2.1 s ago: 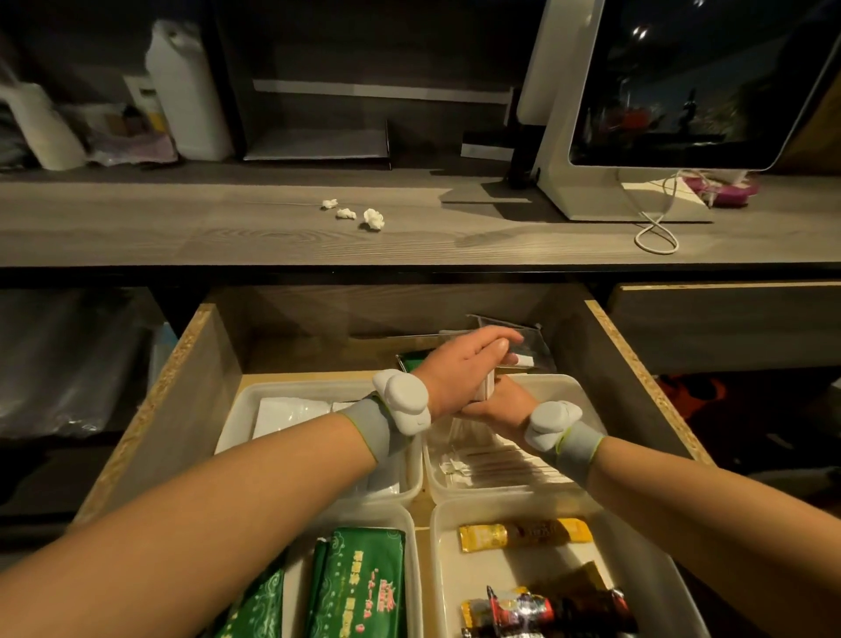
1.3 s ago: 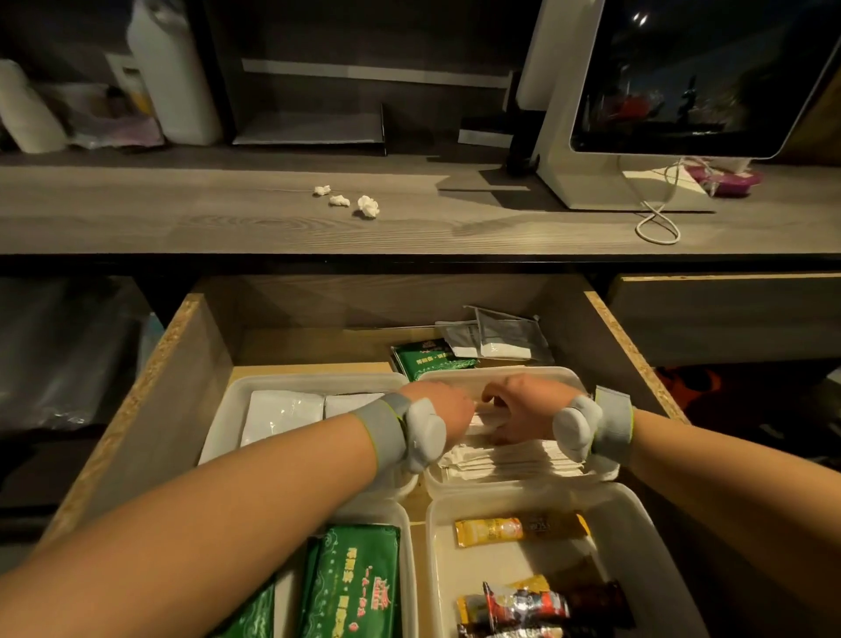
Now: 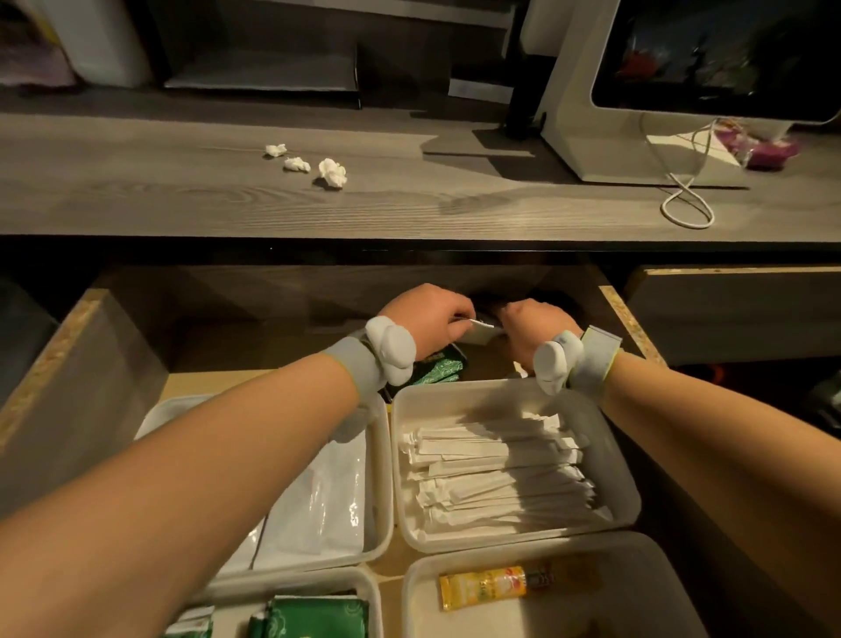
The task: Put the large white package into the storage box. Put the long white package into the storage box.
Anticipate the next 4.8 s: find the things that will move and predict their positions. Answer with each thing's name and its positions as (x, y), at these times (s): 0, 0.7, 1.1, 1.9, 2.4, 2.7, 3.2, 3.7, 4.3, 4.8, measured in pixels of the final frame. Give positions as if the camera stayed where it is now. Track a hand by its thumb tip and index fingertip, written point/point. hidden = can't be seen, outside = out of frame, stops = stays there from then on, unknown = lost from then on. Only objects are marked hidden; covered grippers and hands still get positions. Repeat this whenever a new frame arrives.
plain white pouch: (484, 326) (448, 329) (447, 327) (329, 356) (178, 485) (177, 532) (205, 520) stops
white pouch with printed text: (476, 335) (447, 344) (447, 338) (400, 414) (338, 442) (310, 468) (310, 483) stops
long white wrapped straw: hidden (383, 337) (382, 324) (226, 378) (89, 504) (157, 465) (271, 402) (473, 459) hidden hidden
left hand: (470, 319)/(468, 323) (332, 356)/(331, 365) (357, 319)/(338, 337) (255, 306)/(230, 320) (219, 403)/(207, 426) (223, 437)/(195, 434) (244, 352)/(235, 388) (349, 341)/(348, 349) (340, 370)/(328, 362) (338, 362)/(324, 365)
right hand: (505, 338)/(506, 331) (478, 341)/(473, 323) (485, 336)/(475, 318) (343, 357)/(348, 341) (328, 425)/(326, 420) (310, 444)/(321, 423) (288, 408)/(319, 382) (464, 443)/(463, 429) (493, 343)/(477, 325) (489, 335)/(493, 332)

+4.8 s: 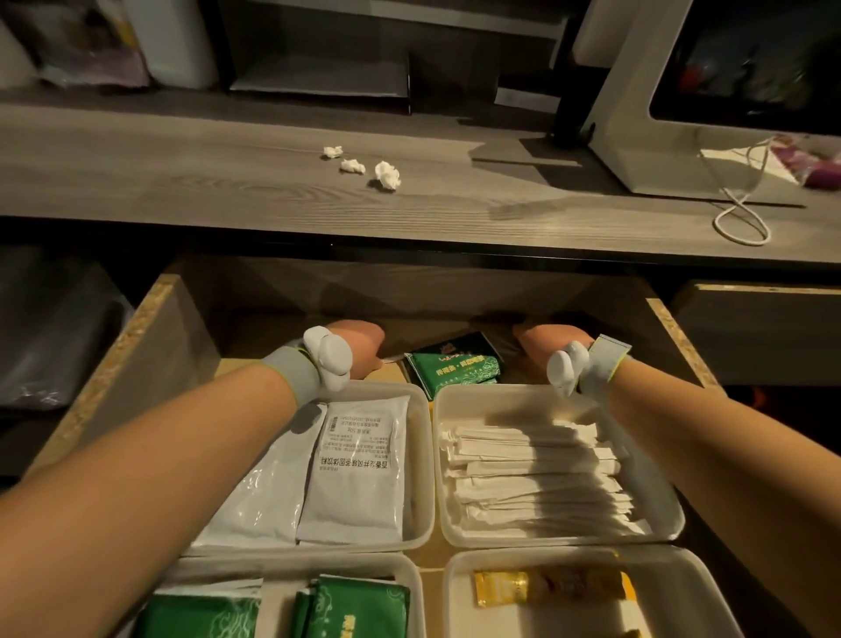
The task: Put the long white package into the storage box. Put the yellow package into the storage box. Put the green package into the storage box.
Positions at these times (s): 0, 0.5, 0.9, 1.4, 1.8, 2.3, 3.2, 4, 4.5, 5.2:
long white wrapped straw: (392, 359) (423, 324) (504, 312) hidden hidden hidden hidden hidden hidden hidden
pair of white wrapped straws: hidden (518, 301) (527, 324) hidden hidden hidden hidden hidden hidden hidden
long white wrapped straw: hidden hidden hidden hidden hidden (515, 367) (421, 348) (518, 397) (494, 432) hidden
yellow stick packet: hidden hidden hidden hidden hidden (467, 372) (396, 368) (518, 425) outside outside
stack of green packets: (453, 366) (453, 366) (453, 366) (469, 360) (452, 342) (389, 328) (361, 321) (380, 321) (404, 334) (410, 453)
left hand: (380, 358)/(365, 360) (400, 343)/(400, 350) (506, 365)/(512, 372) (454, 377)/(421, 368) (438, 363)/(422, 335) (375, 351)/(381, 319) (348, 352)/(357, 326) (361, 360)/(373, 328) (376, 400)/(407, 340) (372, 495)/(397, 492)
right hand: (529, 341)/(532, 338) (534, 318)/(535, 316) (504, 326)/(503, 347) (542, 370)/(550, 374) (544, 393)/(531, 386) (539, 371)/(539, 368) (429, 377)/(425, 368) (539, 459)/(517, 442) (530, 482)/(537, 466) (419, 493)/(408, 439)

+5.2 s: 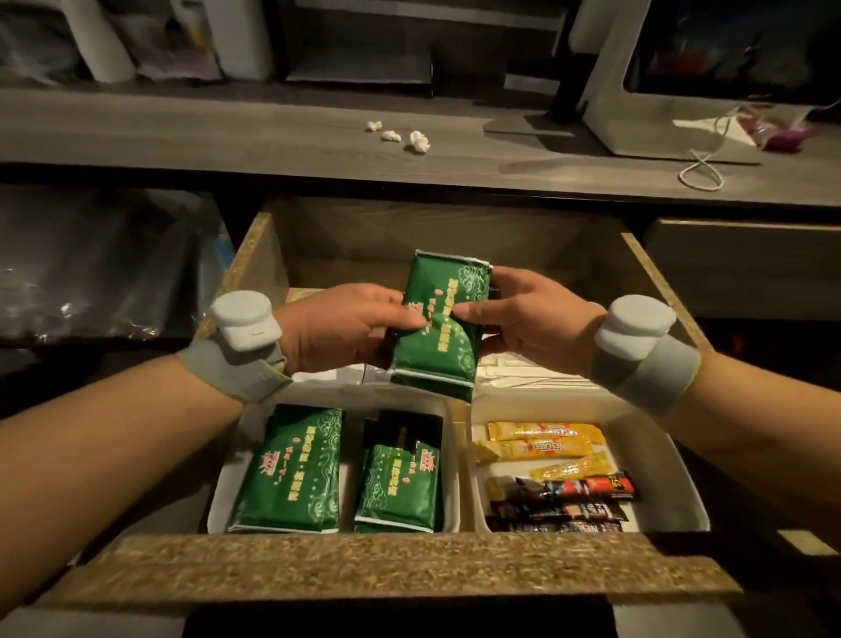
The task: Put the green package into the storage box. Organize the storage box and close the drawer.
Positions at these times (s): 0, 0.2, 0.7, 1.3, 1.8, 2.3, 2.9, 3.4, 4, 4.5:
stack of green packets: (442, 322) (464, 327) (382, 417) (399, 473) (422, 467) (418, 459) stops
wooden drawer: (453, 381) (453, 381) (453, 381) (453, 381) (453, 381) (453, 381) (453, 381) (453, 381) (460, 406) (455, 392)
white plastic storage box: (539, 368) (539, 368) (539, 368) (539, 368) (539, 368) (539, 368) (542, 350) stops
left hand: (423, 321)/(437, 326) (447, 340)/(460, 322) (404, 360)/(407, 355) (401, 454)/(401, 397) (414, 440)/(392, 428) (385, 272)/(363, 279) (407, 274)/(378, 300) (430, 296)/(405, 286) (404, 621)/(438, 455) (399, 583)/(429, 419)
right hand: (452, 315)/(443, 296) (470, 319)/(462, 297) (387, 392)/(397, 377) (423, 411)/(431, 402) (536, 328)/(541, 339) (498, 269)/(514, 292) (451, 273)/(476, 305) (435, 277)/(459, 290) (473, 595)/(449, 468) (473, 588)/(448, 450)

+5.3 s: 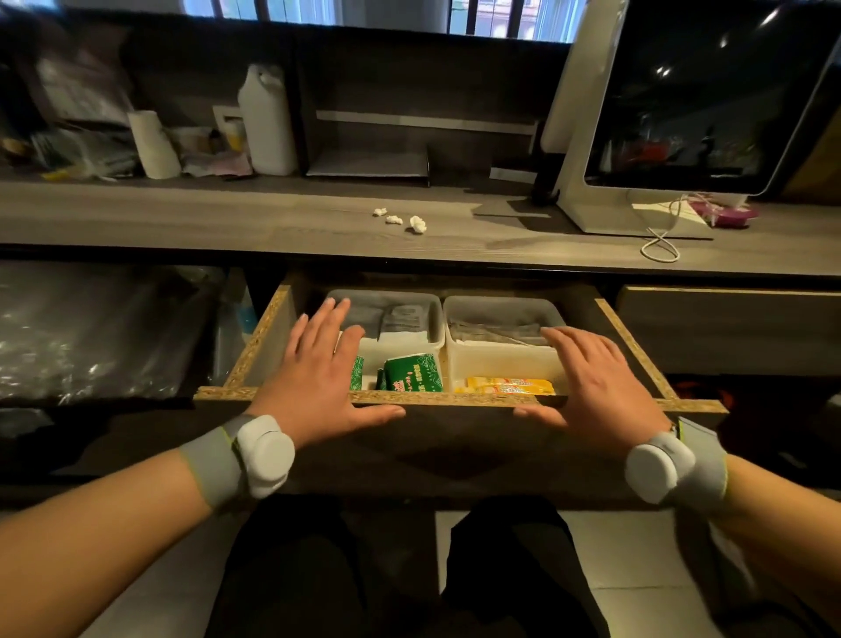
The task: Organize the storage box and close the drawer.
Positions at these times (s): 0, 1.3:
wooden drawer: (447, 362) (443, 311)
left hand: (403, 408)/(362, 323) (388, 247)/(362, 244)
right hand: (514, 404)/(542, 332) (456, 256)/(480, 249)

